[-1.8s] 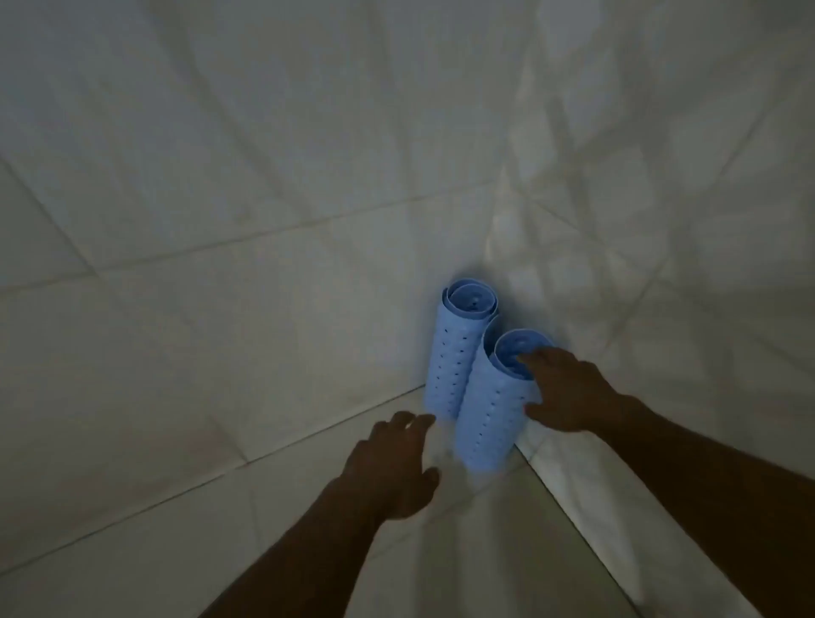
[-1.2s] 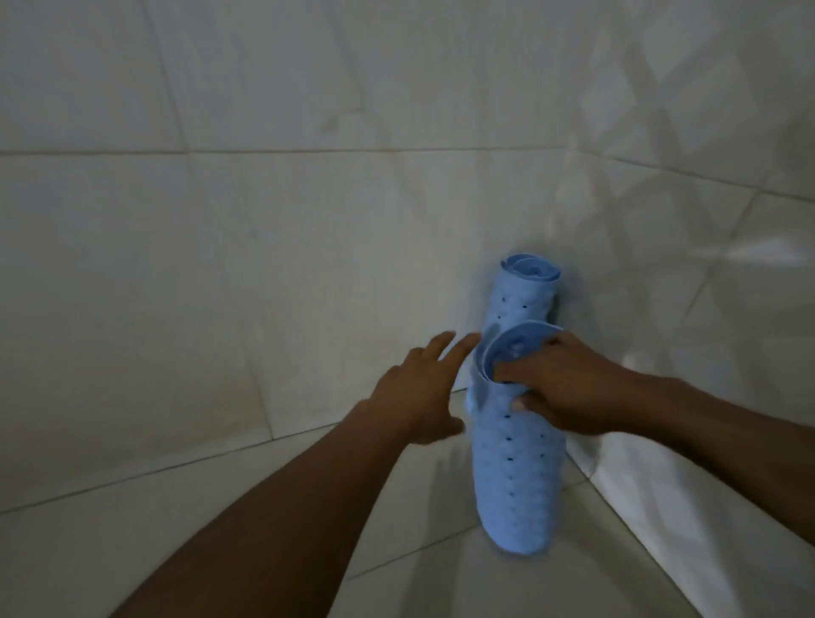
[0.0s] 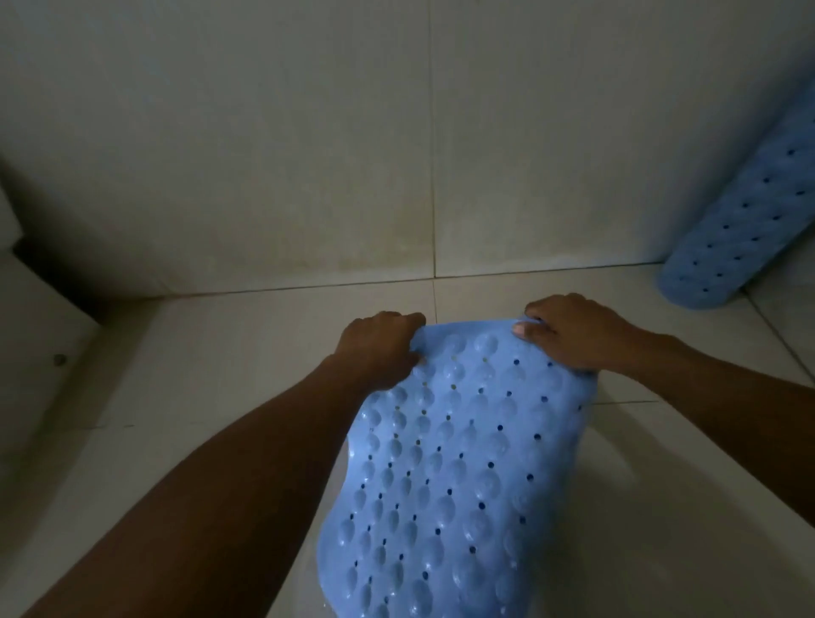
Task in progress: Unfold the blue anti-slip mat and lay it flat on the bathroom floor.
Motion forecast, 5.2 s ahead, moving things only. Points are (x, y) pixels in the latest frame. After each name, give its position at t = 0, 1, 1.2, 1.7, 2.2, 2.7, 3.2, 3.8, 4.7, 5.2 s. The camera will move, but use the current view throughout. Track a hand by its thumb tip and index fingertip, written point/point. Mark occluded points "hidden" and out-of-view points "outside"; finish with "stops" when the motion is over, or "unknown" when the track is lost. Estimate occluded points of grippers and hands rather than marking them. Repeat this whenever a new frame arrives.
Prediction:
blue anti-slip mat: (452, 471) (496, 493) (491, 502) (500, 511) (503, 495) (514, 496) (512, 485) (518, 475) stops
left hand: (423, 350)/(416, 336) (467, 443)/(423, 400) (473, 451)/(428, 414) (481, 481)/(447, 423) (492, 489)/(450, 430) (492, 487)/(449, 428) (500, 500)/(448, 428) (497, 500)/(446, 425) (554, 442)/(520, 384) (566, 414)/(541, 369)
right hand: (515, 324)/(548, 337) (566, 377)/(563, 407) (562, 408)/(571, 427) (573, 427)/(592, 432) (577, 417)/(603, 407) (618, 423)/(646, 413) (618, 476)/(651, 448) (611, 488)/(645, 450) (624, 436)/(649, 399) (611, 398)/(636, 371)

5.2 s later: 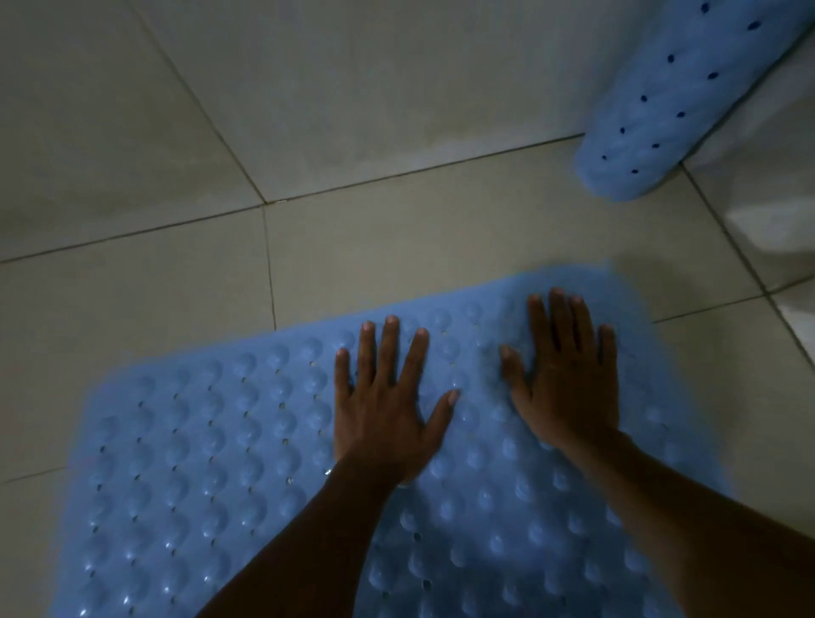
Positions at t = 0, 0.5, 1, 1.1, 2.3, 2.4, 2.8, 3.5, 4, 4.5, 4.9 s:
left hand: (449, 389)/(416, 328) (451, 392)/(417, 328) (245, 438)/(213, 379) (216, 443)/(190, 381) (213, 436)/(163, 384) (210, 435)/(163, 381) (380, 492)/(350, 408) (508, 454)/(484, 387) (511, 453)/(484, 383) (305, 495)/(282, 421) (203, 544)/(183, 473)
right hand: (511, 350)/(544, 304) (508, 347)/(538, 300) (353, 376)/(367, 318) (309, 381)/(323, 325) (266, 401)/(294, 354) (259, 406)/(289, 351) (453, 439)/(479, 382) (565, 411)/(599, 361) (560, 411)/(595, 360) (419, 435)/(454, 376) (265, 489)/(301, 420)

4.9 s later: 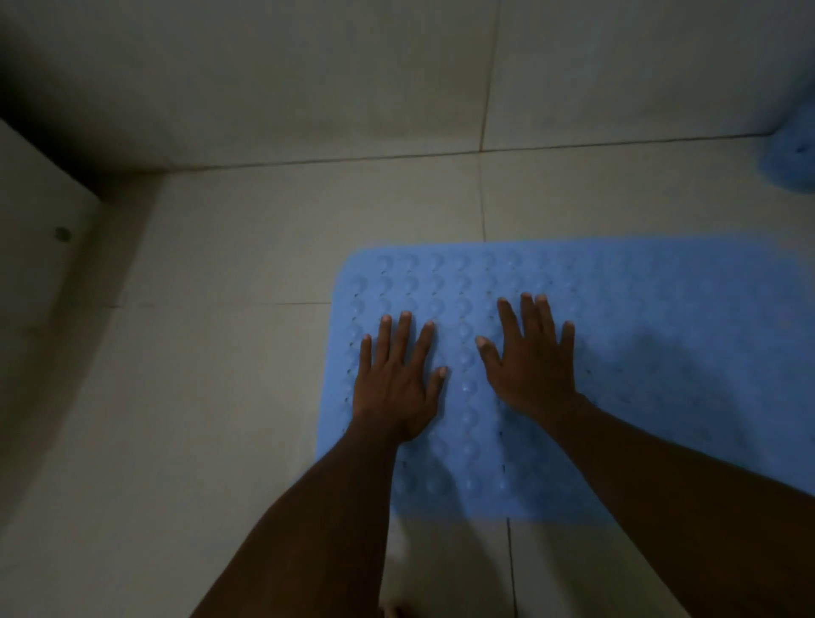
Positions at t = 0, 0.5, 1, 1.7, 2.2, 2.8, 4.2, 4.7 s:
left hand: (442, 363)/(425, 318) (433, 370)/(409, 322) (443, 367)/(417, 319) (711, 443)/(689, 380) (716, 455)/(691, 381) (711, 446)/(690, 383) (413, 433)/(390, 380) (421, 433)/(394, 372)
right hand: (484, 341)/(507, 306) (471, 343)/(495, 300) (476, 343)/(499, 303) (766, 412)/(790, 383) (748, 401)/(797, 372) (739, 400)/(789, 375) (446, 407)/(468, 360) (449, 420)/(461, 369)

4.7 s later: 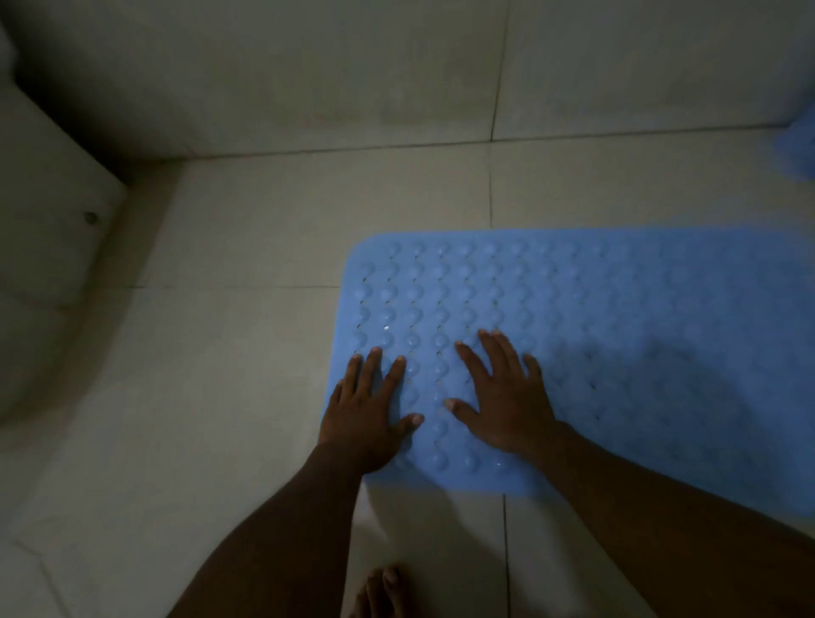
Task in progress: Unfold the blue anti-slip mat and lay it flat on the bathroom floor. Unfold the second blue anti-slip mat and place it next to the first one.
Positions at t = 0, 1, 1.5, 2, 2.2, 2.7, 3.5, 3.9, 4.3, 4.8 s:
blue anti-slip mat: (800, 143) outside outside (768, 164) (658, 173) (531, 200) (591, 196) (631, 212) (600, 245) (606, 272)
left hand: (422, 412)/(398, 354) outside outside outside outside outside outside (665, 73)/(640, 60) (552, 287)/(523, 266) (578, 410)/(530, 382)
right hand: (449, 400)/(463, 353) outside outside outside outside outside outside outside outside outside

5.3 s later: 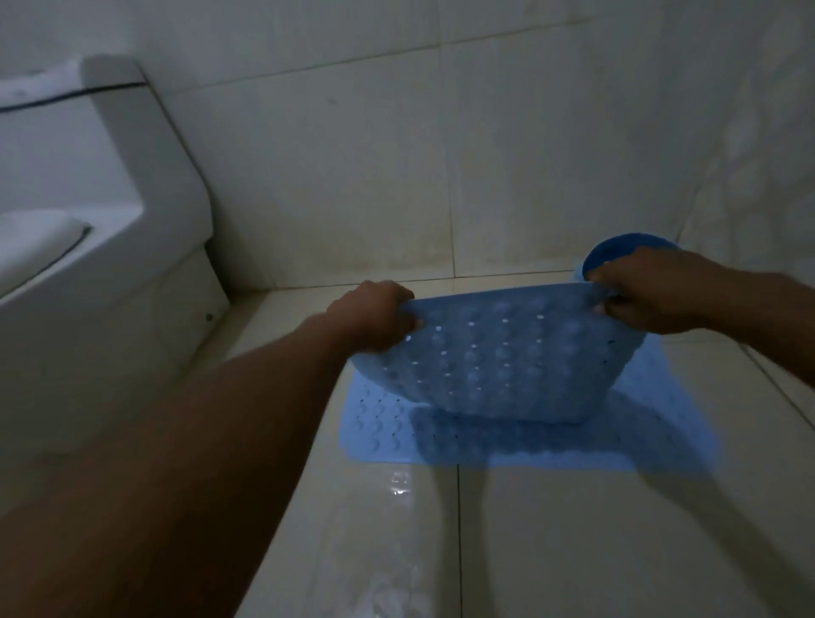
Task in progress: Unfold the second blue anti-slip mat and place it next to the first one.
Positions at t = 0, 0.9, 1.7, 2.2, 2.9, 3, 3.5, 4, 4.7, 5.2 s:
blue anti-slip mat: (516, 347) (496, 589) outside outside outside outside outside outside outside outside
left hand: (423, 318)/(411, 318) (391, 471)/(372, 466) (442, 564)/(415, 501) (440, 565)/(413, 499) (489, 569)/(462, 498) (490, 567)/(463, 496) outside/(519, 522) (533, 606)/(517, 511) outside/(593, 525) outside/(621, 521)
right hand: (600, 308)/(596, 306) (529, 451)/(528, 438) (525, 473)/(581, 447) (553, 529)/(610, 532) (607, 528)/(634, 542) (619, 538)/(637, 546) (620, 536)/(659, 539) (657, 534)/(707, 532) (679, 546)/(709, 538) (754, 538)/outside

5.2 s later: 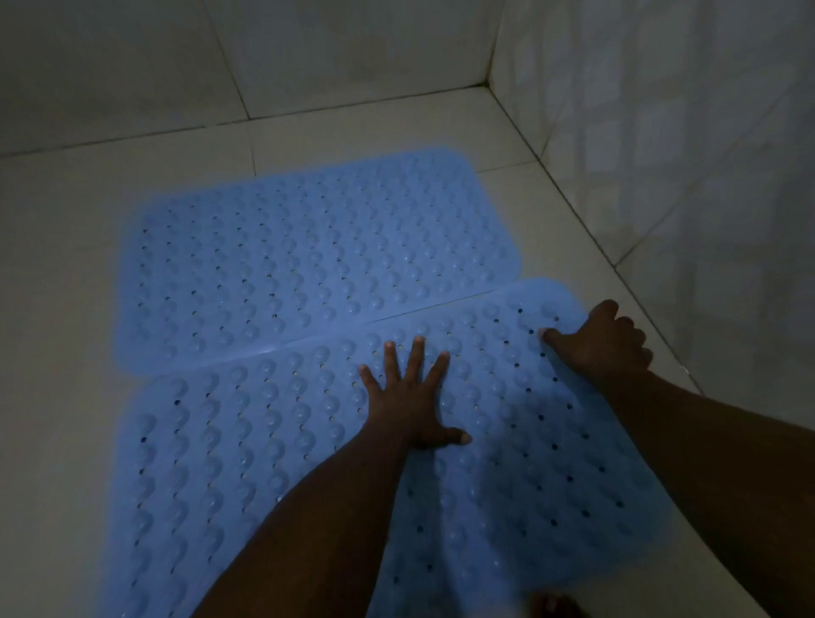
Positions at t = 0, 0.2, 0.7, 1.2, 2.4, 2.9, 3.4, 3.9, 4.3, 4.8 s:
left hand: (470, 438)/(443, 351) (470, 438)/(442, 350) (442, 423)/(404, 349) (435, 428)/(399, 347) (421, 329)/(400, 290) (424, 328)/(402, 288) (368, 347)/(352, 309) (200, 399)/(176, 360) (221, 412)/(189, 376) (226, 410)/(192, 375)
right hand: (539, 332)/(603, 316) (544, 353)/(592, 325) (471, 374)/(524, 341) (478, 370)/(527, 330) (470, 305)/(497, 283) (473, 305)/(499, 283) (451, 303)/(482, 283) (263, 361)/(288, 325) (255, 380)/(275, 340) (252, 381)/(278, 341)

